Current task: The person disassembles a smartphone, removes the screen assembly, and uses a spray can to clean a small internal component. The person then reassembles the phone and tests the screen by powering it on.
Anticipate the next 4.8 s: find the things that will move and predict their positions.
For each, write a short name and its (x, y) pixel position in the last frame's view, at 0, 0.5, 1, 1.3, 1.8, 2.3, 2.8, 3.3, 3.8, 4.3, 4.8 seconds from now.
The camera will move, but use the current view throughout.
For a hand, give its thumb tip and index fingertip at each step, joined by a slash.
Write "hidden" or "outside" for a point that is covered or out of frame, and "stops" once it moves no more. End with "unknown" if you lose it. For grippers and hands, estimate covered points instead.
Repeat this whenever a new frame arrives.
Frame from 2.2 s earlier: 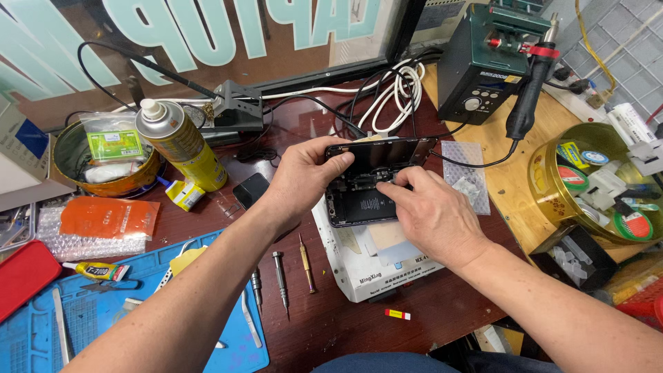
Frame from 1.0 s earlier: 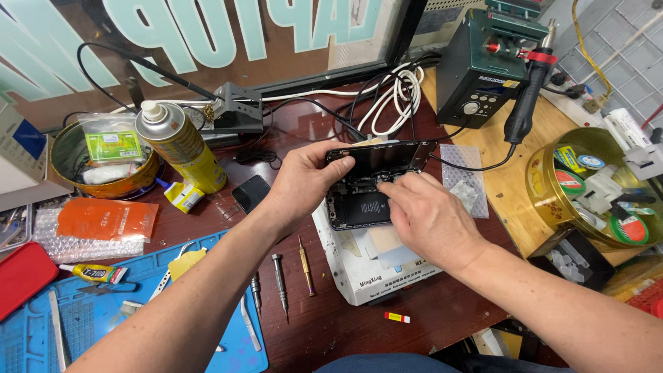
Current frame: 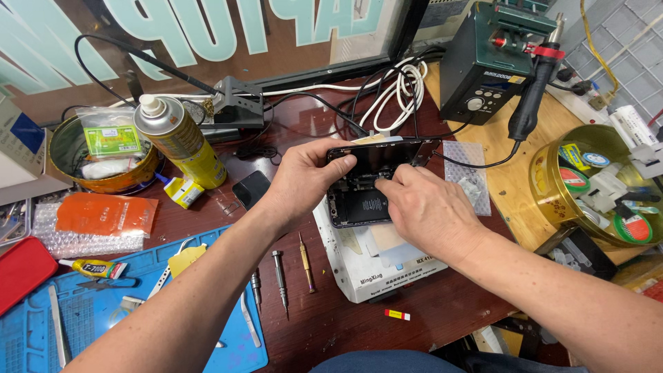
left hand: (352, 161)/(358, 153) (352, 162)/(357, 153) (350, 163)/(357, 153) (352, 169)/(359, 153) (350, 180)/(351, 155) (349, 180)/(351, 165) (349, 181)/(349, 166) (352, 186)/(351, 171) stops
right hand: (392, 200)/(382, 185) (390, 200)/(381, 185) (386, 197)/(379, 184) (389, 196)/(381, 183) (391, 194)/(384, 186) (388, 193)/(380, 182) (368, 211)/(362, 196) (388, 203)/(382, 190) (385, 209)/(373, 193) stops

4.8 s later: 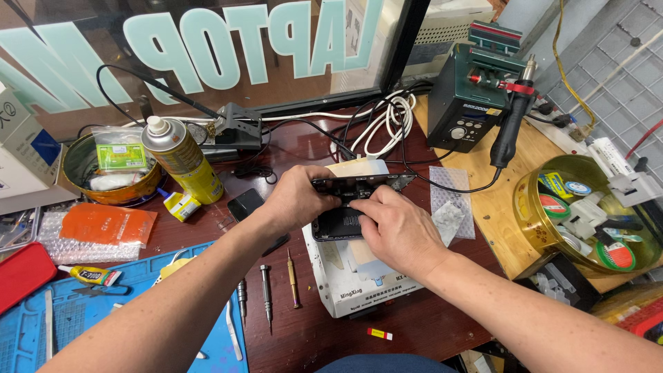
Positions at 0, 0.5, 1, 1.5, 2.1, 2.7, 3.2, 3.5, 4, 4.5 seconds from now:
left hand: (336, 204)/(336, 192) (337, 203)/(336, 188) (337, 201)/(339, 190) (339, 200)/(339, 190) (339, 202)/(339, 192) (337, 199)/(338, 189) (338, 200)/(338, 189) (341, 196)/(344, 188) (336, 181)/(335, 187) (336, 178)/(334, 185)
right hand: (363, 219)/(354, 208) (363, 220)/(354, 209) (365, 221)/(356, 209) (364, 223)/(358, 208) (361, 219)/(353, 208) (363, 219)/(354, 207) (363, 223)/(354, 208) (361, 222)/(355, 209) (400, 225)/(392, 216) (389, 216)/(375, 205)

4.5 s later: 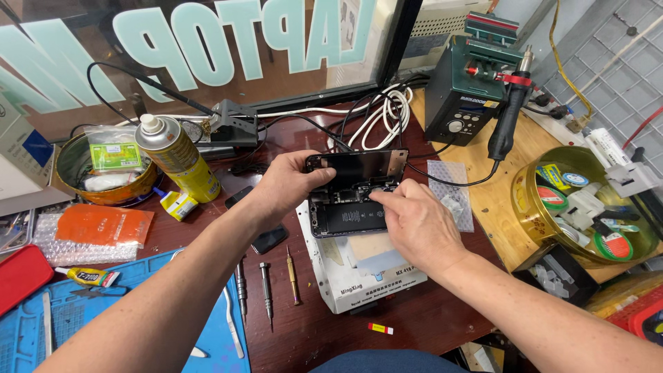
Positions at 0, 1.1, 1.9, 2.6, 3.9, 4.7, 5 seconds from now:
left hand: (334, 172)/(332, 179) (333, 172)/(338, 173) (334, 175)/(338, 176) (337, 175)/(337, 182) (336, 176)/(337, 181) (335, 174)/(340, 176) (328, 152)/(341, 174)
right hand: (388, 208)/(373, 198) (378, 213)/(373, 199) (375, 209)/(370, 197) (374, 205)/(370, 196) (377, 213)/(368, 202) stops

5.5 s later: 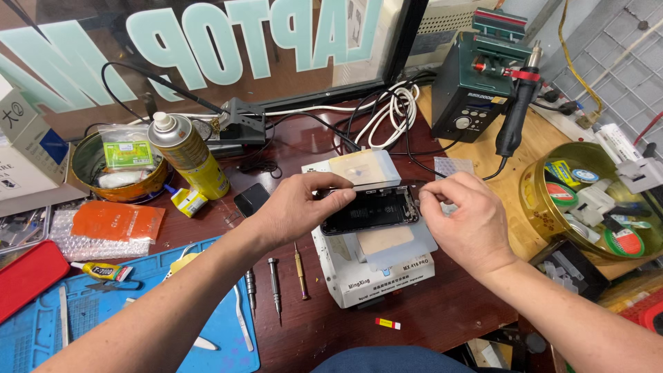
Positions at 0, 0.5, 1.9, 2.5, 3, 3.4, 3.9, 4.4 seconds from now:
purple smartphone with hinged-open black screen: (368, 208) (368, 212) (388, 191) (420, 173) (372, 191) (359, 193) (367, 196) (368, 203)
left hand: (351, 196)/(349, 191) (347, 247)/(350, 207) (365, 242)/(352, 247) (370, 182)/(378, 192) (314, 159)/(411, 157) (300, 160)/(393, 156) (311, 163)/(400, 171) (312, 169)/(406, 180)
right hand: (426, 195)/(426, 194) (384, 234)/(378, 181) (410, 224)/(400, 166) (435, 195)/(429, 157) (393, 172)/(390, 135) (390, 170)/(369, 138) (399, 175)/(382, 140) (405, 183)/(384, 153)

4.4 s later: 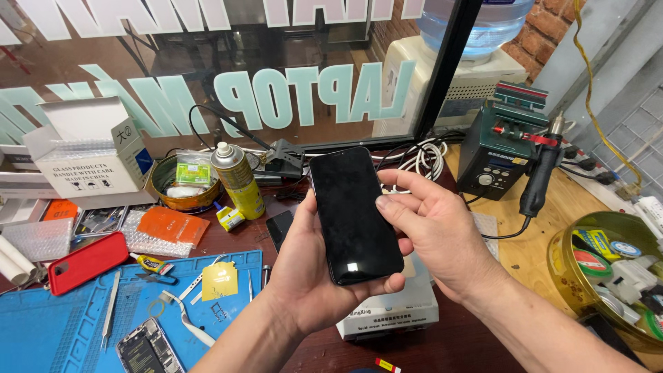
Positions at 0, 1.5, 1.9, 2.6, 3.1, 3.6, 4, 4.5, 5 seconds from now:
purple smartphone with hinged-open black screen: (355, 214) (350, 214) (350, 220) (349, 219) (348, 218) (347, 217) (347, 213) (345, 211) (344, 207)
left hand: (315, 184)/(383, 198) (314, 184)/(380, 198) (315, 190)/(377, 205) (313, 190)/(374, 204) (314, 188)/(374, 203) (315, 190)/(372, 201) (311, 182)/(372, 197) (308, 180)/(370, 196) (302, 171)/(374, 191)
right hand: (384, 202)/(375, 180) (376, 201)/(366, 181) (376, 209)/(364, 191) (376, 211)/(366, 192) (372, 207)/(362, 189) (373, 210)/(363, 191) (372, 205)/(360, 187) (368, 205)/(355, 181) (358, 204)/(345, 174)

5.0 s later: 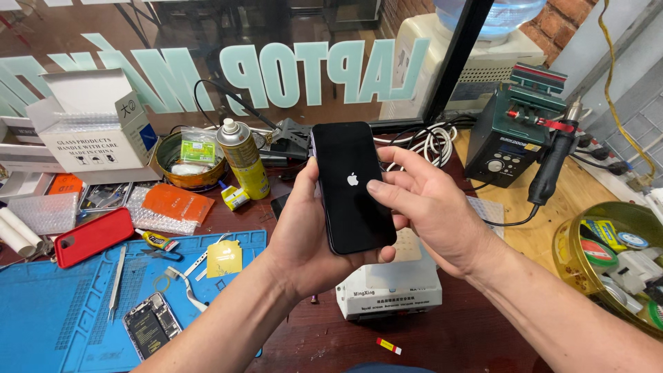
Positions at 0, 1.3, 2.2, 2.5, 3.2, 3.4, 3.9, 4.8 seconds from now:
purple smartphone with hinged-open black screen: (353, 188) (351, 199) (342, 211) (345, 207) (367, 200) (367, 206) (364, 218) (369, 208)
left hand: (313, 150)/(385, 171) (343, 198)/(346, 185) (341, 192)/(336, 187) (344, 190)/(344, 183) (349, 190)/(356, 181) (334, 181)/(335, 161) (318, 178)/(328, 175) (330, 169)/(339, 165)
right hand: (368, 185)/(355, 155) (385, 199)/(361, 170) (369, 216)/(349, 179) (374, 211)/(353, 178) (412, 192)/(375, 180) (411, 199)/(377, 186) (395, 220)/(366, 190) (406, 208)/(378, 184)

